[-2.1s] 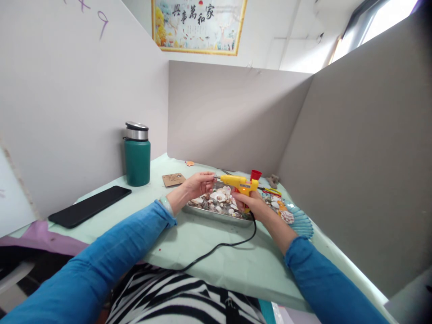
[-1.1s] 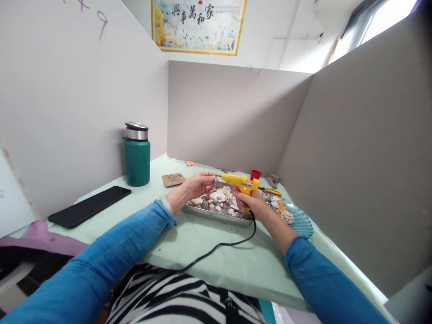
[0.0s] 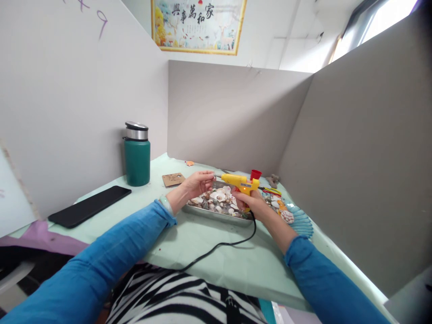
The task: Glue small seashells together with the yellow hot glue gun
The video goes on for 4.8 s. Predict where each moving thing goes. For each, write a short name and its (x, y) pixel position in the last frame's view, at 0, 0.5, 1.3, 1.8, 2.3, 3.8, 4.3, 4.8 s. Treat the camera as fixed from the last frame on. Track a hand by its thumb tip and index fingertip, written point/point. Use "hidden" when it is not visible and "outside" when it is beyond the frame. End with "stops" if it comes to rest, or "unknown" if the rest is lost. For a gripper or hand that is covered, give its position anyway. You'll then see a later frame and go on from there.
yellow hot glue gun: (241, 183) (242, 182) (242, 182) (242, 182) (243, 182) (241, 184) (227, 187) (205, 196)
small pale seashell: (214, 176) (215, 178) (215, 176) (215, 177) (215, 177) (214, 176) (208, 169) (208, 168)
left hand: (216, 177)/(216, 175) (218, 179)/(217, 179) (217, 178)/(216, 177) (217, 178)/(217, 178) (218, 180)/(216, 179) (216, 177)/(215, 175) (210, 169)/(207, 170) (211, 169)/(208, 171)
right hand: (233, 192)/(234, 196) (234, 191)/(234, 195) (234, 191)/(235, 194) (234, 191)/(235, 194) (235, 190)/(235, 194) (233, 192)/(233, 195) (224, 192)/(227, 194) (215, 189)/(211, 193)

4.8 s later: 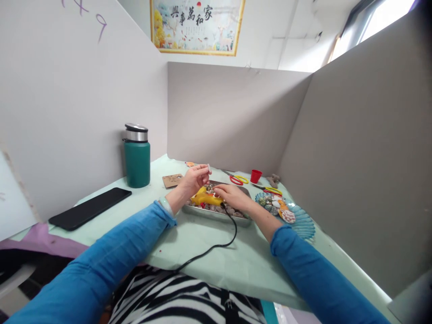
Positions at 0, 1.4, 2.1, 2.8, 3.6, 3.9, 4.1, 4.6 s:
small pale seashell: (209, 168) (218, 180) stops
left hand: (211, 170)/(208, 171) (220, 185)/(218, 185) (220, 186)/(218, 185) (220, 186)/(218, 186) (218, 184)/(216, 182) stops
right hand: (215, 190)/(212, 193) (225, 181)/(225, 181) (225, 183)/(222, 184) (225, 185)/(222, 179) (233, 192)/(232, 195) (229, 203)/(223, 202) (229, 204)/(225, 205) (227, 182)/(227, 182)

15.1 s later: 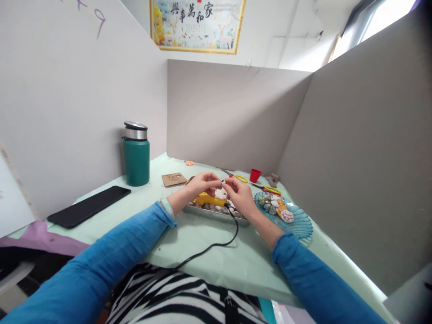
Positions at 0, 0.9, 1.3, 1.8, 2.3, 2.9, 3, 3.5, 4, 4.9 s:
left hand: (223, 183)/(219, 183) (223, 183)/(221, 183) (225, 184)/(222, 182) (226, 183)/(223, 181) (224, 182)/(222, 180) (225, 182)/(223, 179) (226, 183)/(223, 181) (226, 184)/(222, 183) (224, 183)/(222, 182) (144, 127)/(124, 115)
right hand: (224, 184)/(222, 183) (225, 183)/(222, 182) (225, 182)/(223, 181) (226, 182)/(225, 182) (227, 183)/(225, 179) (225, 184)/(224, 180) (226, 184)/(223, 181) (226, 184)/(224, 183) (230, 183)/(227, 181) (230, 190)/(229, 189)

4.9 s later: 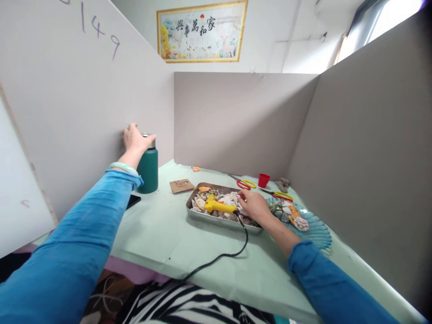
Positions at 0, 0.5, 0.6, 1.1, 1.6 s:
black and steel bottle lid: (146, 135) (168, 145) (171, 175) (176, 199) (176, 199)
left hand: (154, 138)/(136, 127) (170, 157)/(173, 138) (171, 182)/(182, 170) (155, 156)/(134, 143) (161, 159)/(137, 148)

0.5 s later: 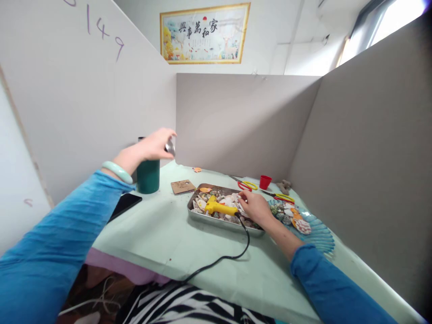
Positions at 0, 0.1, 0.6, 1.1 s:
black and steel bottle lid: (169, 146) (173, 175) (177, 199) (177, 199)
left hand: (172, 157)/(175, 138) (173, 183)/(183, 171) (157, 156)/(136, 143) (162, 159)/(139, 148)

